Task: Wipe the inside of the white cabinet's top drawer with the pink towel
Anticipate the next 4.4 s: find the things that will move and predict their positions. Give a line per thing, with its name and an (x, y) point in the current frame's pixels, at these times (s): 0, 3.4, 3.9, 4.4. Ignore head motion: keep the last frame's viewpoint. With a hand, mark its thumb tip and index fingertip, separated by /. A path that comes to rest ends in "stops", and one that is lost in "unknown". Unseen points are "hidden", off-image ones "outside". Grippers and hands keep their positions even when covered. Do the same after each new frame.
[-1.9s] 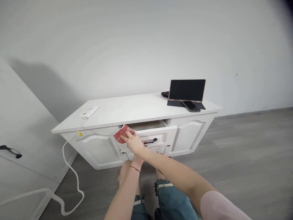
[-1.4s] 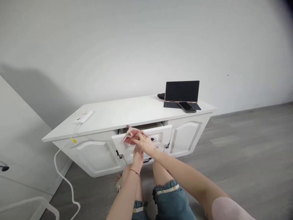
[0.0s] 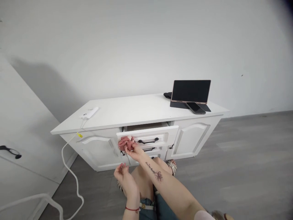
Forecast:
pink towel: (126, 144) (180, 154) hidden hidden
white drawer with black handle: (149, 150) (148, 160) (151, 175) (154, 180)
left hand: (125, 165)/(121, 166) (150, 162)/(147, 164) (152, 177)/(148, 180) (153, 183)/(150, 186)
right hand: (131, 138)/(129, 137) (180, 153)/(176, 151) unknown

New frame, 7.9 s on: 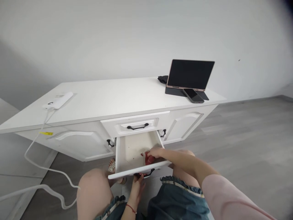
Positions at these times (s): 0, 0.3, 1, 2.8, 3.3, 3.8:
pink towel: hidden (149, 153) (146, 148) hidden hidden (128, 157)
white drawer with black handle: (141, 171) (143, 168) (141, 154) stops
left hand: (142, 174)/(140, 175) (144, 171)/(140, 173) (136, 169)/(137, 170) (140, 164)/(137, 160) (121, 167)/(120, 165) (117, 166)/(118, 165)

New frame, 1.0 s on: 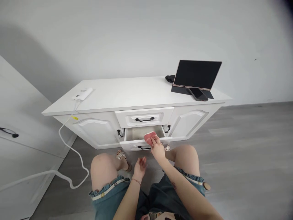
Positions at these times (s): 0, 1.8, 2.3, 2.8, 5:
pink towel: (150, 138) hidden hidden (134, 145) (168, 132)
white drawer with black handle: (146, 145) (146, 145) (146, 145) (146, 145) (144, 130)
left hand: (140, 156)/(142, 157) (144, 152)/(142, 148) (129, 152)/(127, 150) (125, 152)/(126, 151) (144, 132)/(144, 134)

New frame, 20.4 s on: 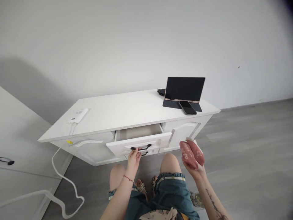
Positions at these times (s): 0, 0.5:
pink towel: (167, 158) (184, 160)
white drawer with black handle: (141, 145) (139, 133)
left hand: (138, 148)/(137, 150) (137, 134)/(135, 137)

